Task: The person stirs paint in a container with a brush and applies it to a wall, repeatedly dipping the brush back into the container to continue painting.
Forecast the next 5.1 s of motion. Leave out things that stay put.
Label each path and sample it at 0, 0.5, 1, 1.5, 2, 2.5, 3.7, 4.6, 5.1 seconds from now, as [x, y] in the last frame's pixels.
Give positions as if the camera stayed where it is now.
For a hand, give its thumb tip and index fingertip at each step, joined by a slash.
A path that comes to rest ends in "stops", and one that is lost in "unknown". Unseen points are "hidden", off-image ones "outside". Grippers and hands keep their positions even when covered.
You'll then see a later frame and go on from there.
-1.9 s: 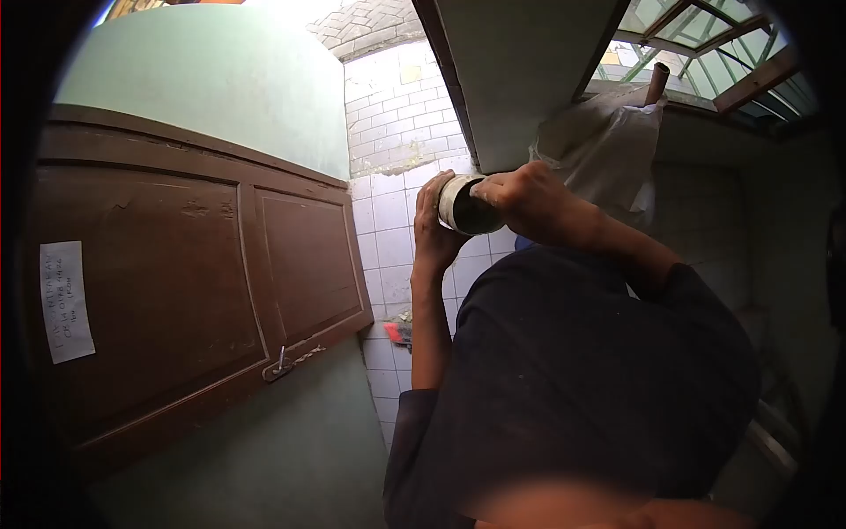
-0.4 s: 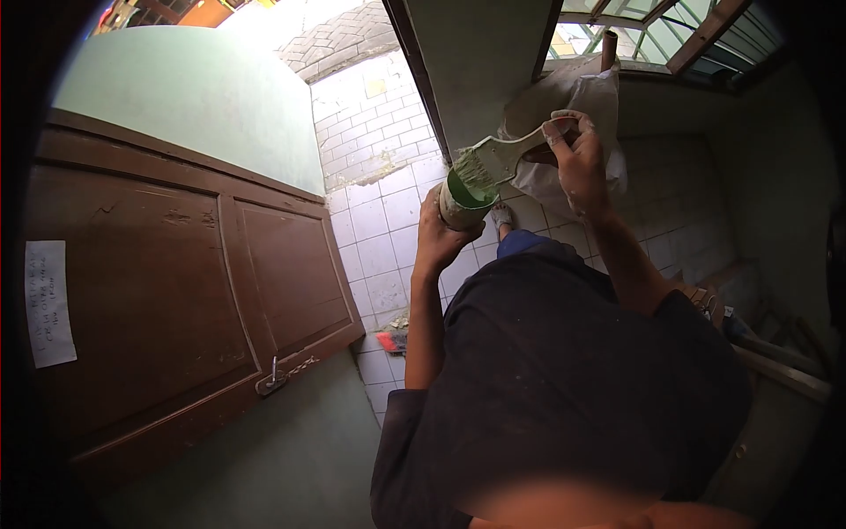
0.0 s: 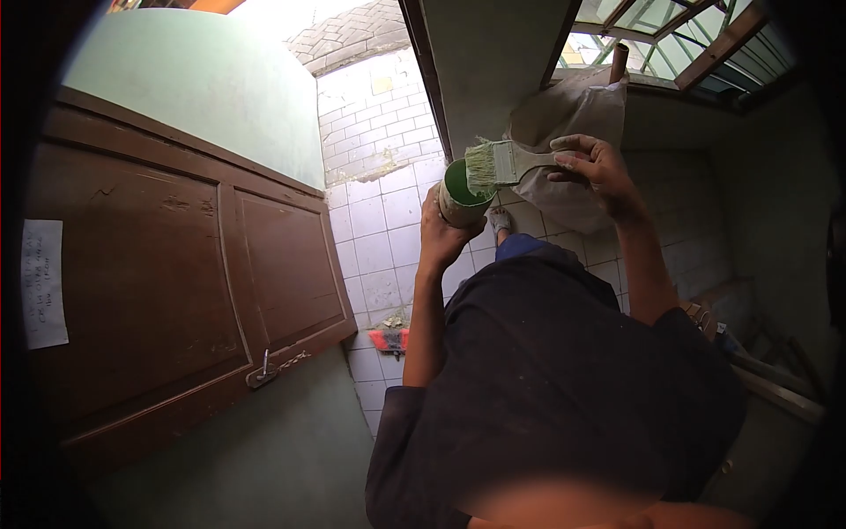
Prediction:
small cylindrical paint container: [465, 193] [475, 187] [486, 155] [475, 162] [468, 159] [472, 154] [469, 160] [466, 161] [462, 162]
paint-covered flat paintbrush: [518, 161] [524, 171] [529, 133] [499, 127] [496, 130] [497, 123] [495, 98] [485, 113] [487, 89]
left hand: [482, 220]/[457, 185] [490, 210]/[466, 177] [499, 175]/[475, 147] [494, 173]/[471, 154] [485, 168]/[463, 152] [491, 167]/[470, 148] [488, 170]/[466, 154] stops
right hand: [562, 149]/[557, 139] [541, 172]/[537, 178] [533, 132]/[528, 143] [494, 128]/[493, 135] [490, 133]/[491, 138] [494, 125]/[492, 128] [495, 105]/[496, 109] [482, 115]/[482, 117] [487, 97]/[486, 106]

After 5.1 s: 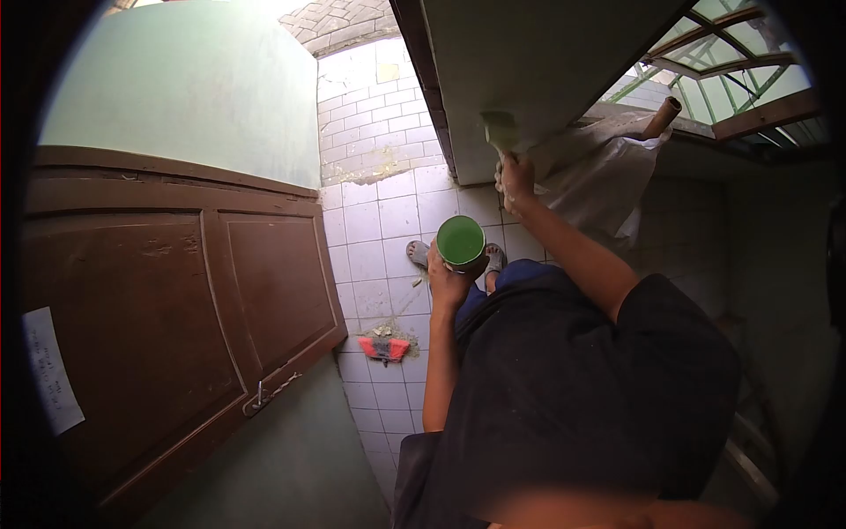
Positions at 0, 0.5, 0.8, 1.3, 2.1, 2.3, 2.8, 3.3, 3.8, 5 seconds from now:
small cylindrical paint container: [461, 245] [457, 245] [466, 238] [450, 256] [449, 251] [449, 246] [446, 253] [453, 242] [464, 242] [490, 216]
paint-covered flat paintbrush: [504, 142] [489, 142] [503, 136] [473, 151] [470, 145] [481, 127] [463, 152] [509, 148] [521, 145] [521, 135]
left hand: [484, 257]/[460, 235] [482, 260]/[459, 239] [491, 252]/[469, 231] [476, 267]/[452, 248] [472, 263]/[447, 243] [474, 258]/[452, 240] [472, 266]/[447, 246] [480, 255]/[458, 235] [489, 259]/[471, 237] [508, 240]/[496, 210]
right hand: [502, 151]/[499, 163] [485, 144]/[487, 145] [502, 152]/[503, 157] [477, 159]/[483, 148] [474, 155]/[477, 150] [482, 134]/[491, 132] [465, 158]/[470, 155] [508, 158]/[522, 151] [512, 140]/[513, 148] [527, 145]/[525, 151]

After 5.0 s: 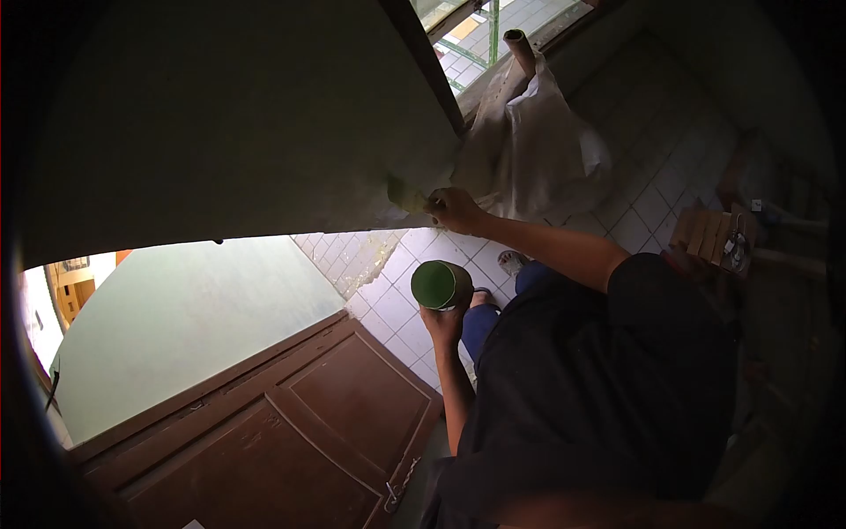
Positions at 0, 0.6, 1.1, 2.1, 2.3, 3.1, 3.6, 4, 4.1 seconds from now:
small cylindrical paint container: [440, 286] [443, 297] [444, 277] [465, 302] [474, 312] [504, 499] [512, 517] [489, 512] [490, 509]
paint-covered flat paintbrush: [416, 200] [452, 168] [450, 177] [442, 189] [482, 247] [493, 445] [474, 488] [445, 491] [439, 495]
left hand: [468, 293]/[443, 277] [468, 300]/[444, 288] [472, 281]/[443, 267] [492, 309]/[466, 293] [498, 319]/[469, 303] [514, 489]/[478, 509] [522, 505]/outside [504, 501]/[484, 524] [505, 500]/[486, 521]
right hand: [426, 205]/[431, 207] [457, 173]/[460, 168] [458, 184]/[464, 180] [459, 201]/[461, 187] [497, 264]/[499, 243] [514, 448]/[508, 436] [491, 488]/[481, 478] [458, 489]/[444, 480] [451, 491]/[438, 483]

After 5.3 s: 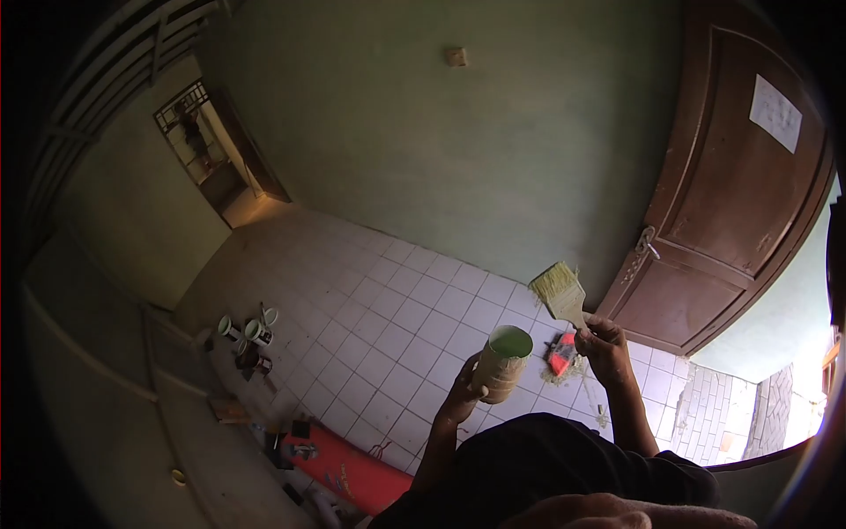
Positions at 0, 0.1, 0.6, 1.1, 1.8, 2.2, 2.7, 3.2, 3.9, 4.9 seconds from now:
small cylindrical paint container: [501, 364] [486, 364] [443, 342] [420, 263] [403, 212] [354, 208] [338, 201] [348, 176] [356, 169] [357, 173]
paint-covered flat paintbrush: [567, 302] [553, 295] [523, 299] [482, 213] [419, 162] [346, 156] [330, 152] [344, 140] [353, 146] [351, 154]
left hand: [492, 390]/[492, 356] [462, 387]/[473, 354] [406, 360]/[437, 344] [382, 268]/[413, 262] [373, 215]/[397, 212] [339, 209]/[356, 201] [333, 217]/[339, 198] [350, 181]/[343, 158] [358, 173]/[354, 155] [359, 176]/[356, 157]
right hand: [581, 333]/[576, 324] [569, 326]/[568, 316] [550, 289]/[551, 292] [510, 198]/[504, 203] [441, 151]/[439, 150] [353, 155]/[359, 149] [340, 157]/[336, 146] [351, 145]/[347, 138] [367, 151]/[362, 145] [366, 157]/[360, 151]

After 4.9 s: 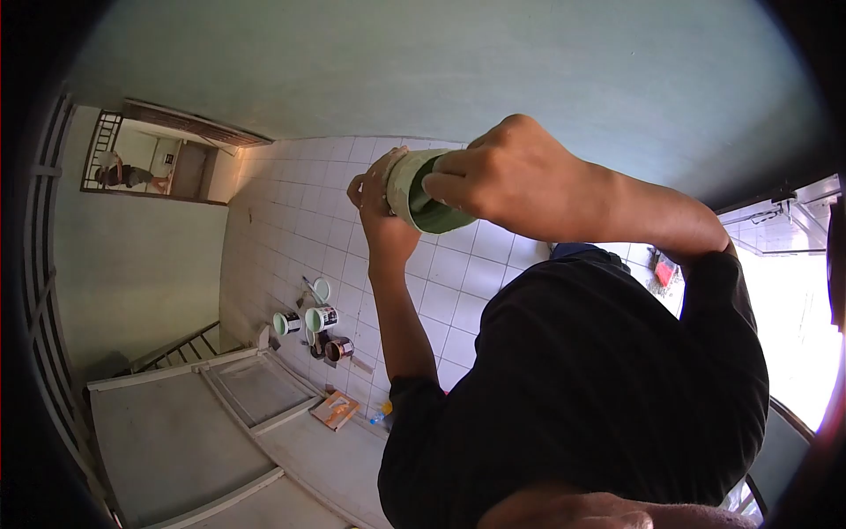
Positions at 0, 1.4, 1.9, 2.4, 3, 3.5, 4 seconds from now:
small cylindrical paint container: [426, 190] [424, 209] [430, 104] [449, 8] [422, 7] [382, 40] [374, 36]
paint-covered flat paintbrush: [423, 198] [422, 181] [471, 57] outside hidden hidden hidden
left hand: [430, 190]/[405, 154] [445, 252]/[424, 203] [447, 140]/[425, 106] [466, 30]/[444, 15] [433, 29]/[419, 14] [389, 64]/[380, 45] [382, 58]/[376, 41]
right hand: [473, 190]/[449, 180] [474, 143]/[474, 134] [506, 48]/[495, 54] outside unknown

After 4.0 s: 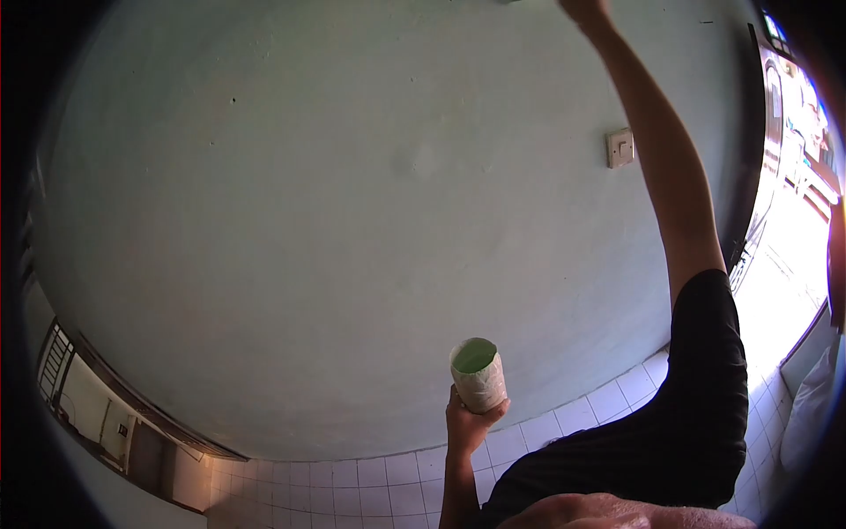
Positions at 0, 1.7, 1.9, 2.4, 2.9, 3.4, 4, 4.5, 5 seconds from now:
small cylindrical paint container: [477, 376] hidden [485, 374] [495, 373] [488, 375] [477, 387] stops
paint-covered flat paintbrush: hidden hidden hidden [495, 6] [360, 82] [431, 58] [490, 46] [423, 41] [471, 56]

